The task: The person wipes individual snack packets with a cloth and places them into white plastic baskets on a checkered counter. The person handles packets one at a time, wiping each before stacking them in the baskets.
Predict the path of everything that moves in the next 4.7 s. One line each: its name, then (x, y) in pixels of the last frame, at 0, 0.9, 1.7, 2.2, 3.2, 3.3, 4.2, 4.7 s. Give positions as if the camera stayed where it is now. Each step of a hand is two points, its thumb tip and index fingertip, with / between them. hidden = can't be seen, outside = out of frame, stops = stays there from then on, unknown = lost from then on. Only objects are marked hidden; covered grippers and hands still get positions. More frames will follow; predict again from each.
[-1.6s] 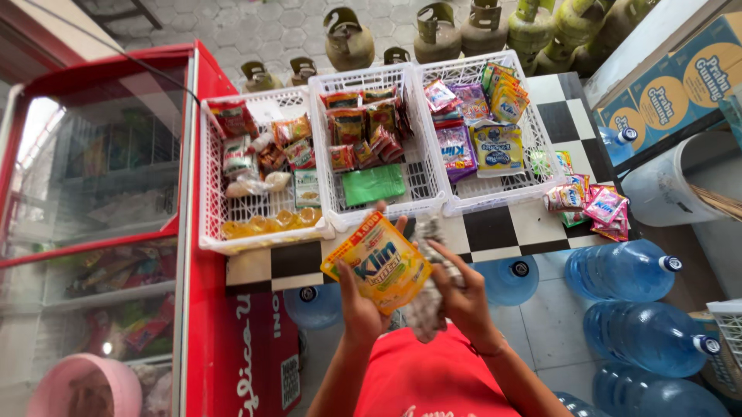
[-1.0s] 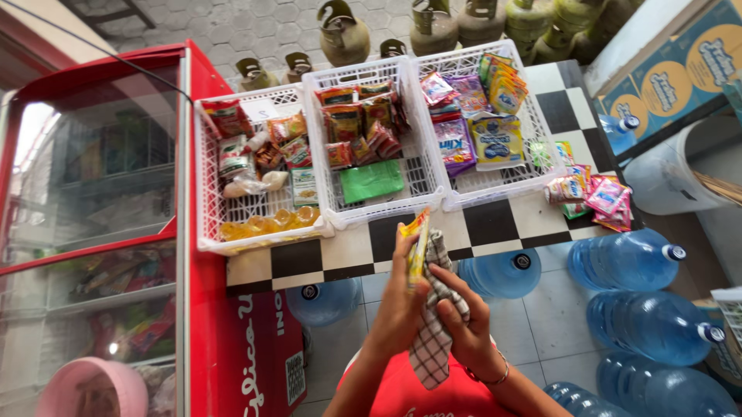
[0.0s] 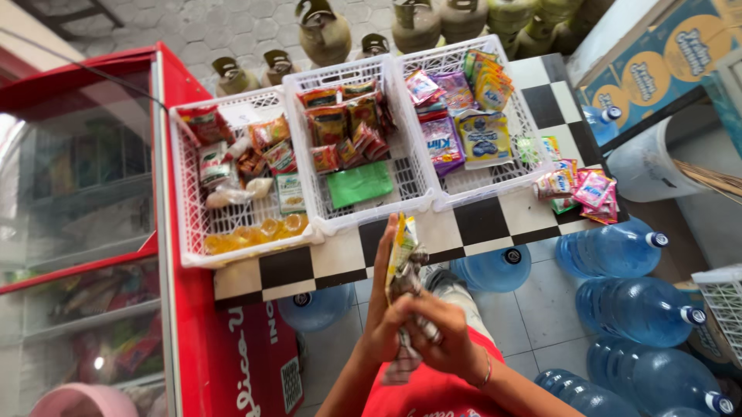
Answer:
yellow Klin packet: (401, 246) (451, 281) (404, 250) (447, 189) (532, 147) (538, 148) (541, 157) (527, 155)
checkered cloth: (409, 313) (416, 250) (457, 249) (432, 238) (423, 235) stops
pink and orange Klin packet: (555, 183) (555, 183) (555, 183) (555, 183) (555, 183) (568, 183) (574, 191) (549, 187)
left hand: (406, 295)/(388, 227) (464, 310)/(461, 253) (383, 252)/(391, 224) (447, 204)/(439, 182) (523, 156)/(532, 139) (531, 156)/(540, 137) (555, 169)/(535, 156) (527, 167)/(521, 160)
right hand: (409, 318)/(404, 296) (423, 296)/(422, 272) (458, 228)/(460, 226) (452, 226)/(451, 218) (584, 158)/(589, 154) (579, 173)/(583, 174) (578, 187)/(578, 186) (566, 188)/(570, 172)

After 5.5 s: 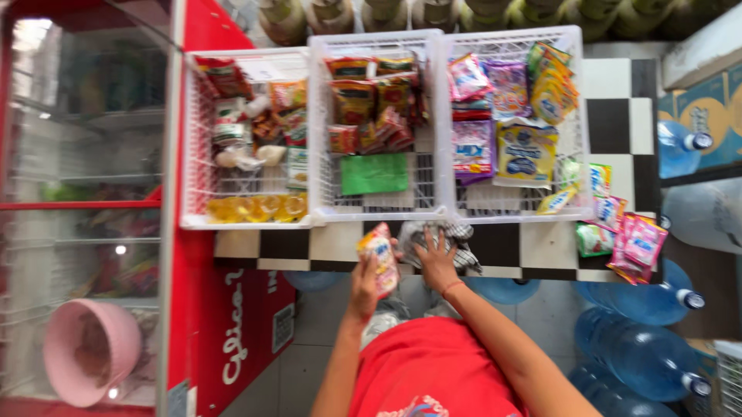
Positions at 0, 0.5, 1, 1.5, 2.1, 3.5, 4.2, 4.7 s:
checkered cloth: (435, 244) (382, 260) (338, 257) (421, 305) (334, 307) (392, 328) (402, 295) (397, 265)
pink and orange Klin packet: (378, 259) (369, 257) (347, 265) (320, 276) (342, 256) (362, 302) (354, 283) (362, 275)
left hand: (373, 255)/(386, 240) (361, 271)/(373, 252) (346, 273)/(362, 252) (275, 279)/(316, 249) (318, 303)/(352, 273) (346, 357)/(316, 279) (338, 294)/(371, 269) (357, 278)/(376, 244)
right hand: (421, 266)/(414, 244) (381, 300)/(382, 267) (338, 323)/(327, 289) (456, 328)/(446, 309) (300, 388)/(301, 354) (380, 319)/(377, 304) (427, 295)/(461, 272) (393, 296)/(385, 267)

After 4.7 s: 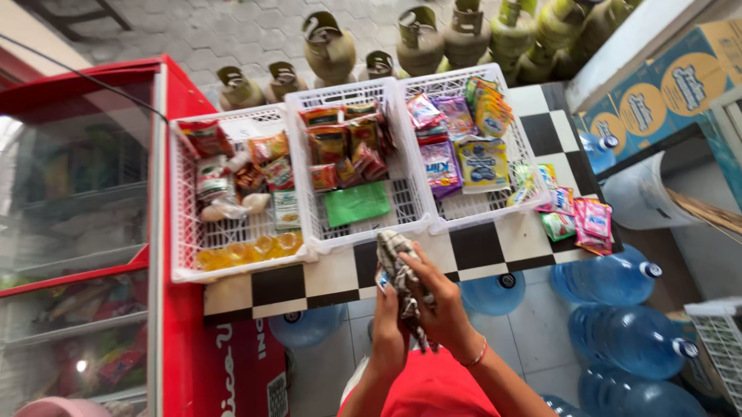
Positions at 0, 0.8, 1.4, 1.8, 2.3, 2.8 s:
checkered cloth: (405, 281) (460, 271) (469, 283) stops
pink and orange Klin packet: (381, 281) (488, 164) (515, 190) stops
pink Klin packet: (556, 200) (556, 200) (556, 200) (549, 201) (546, 206) (545, 232)
left hand: (378, 284)/(386, 255) (480, 170)/(479, 166) (504, 203)/(507, 185) (498, 207)/(502, 190) (500, 209)/(506, 204) (527, 192)/(520, 170)
right hand: (412, 296)/(402, 265) (475, 250)/(484, 230) (544, 225)/(550, 221) (542, 200)/(570, 196) (546, 204)/(567, 200) (559, 223)/(558, 218)

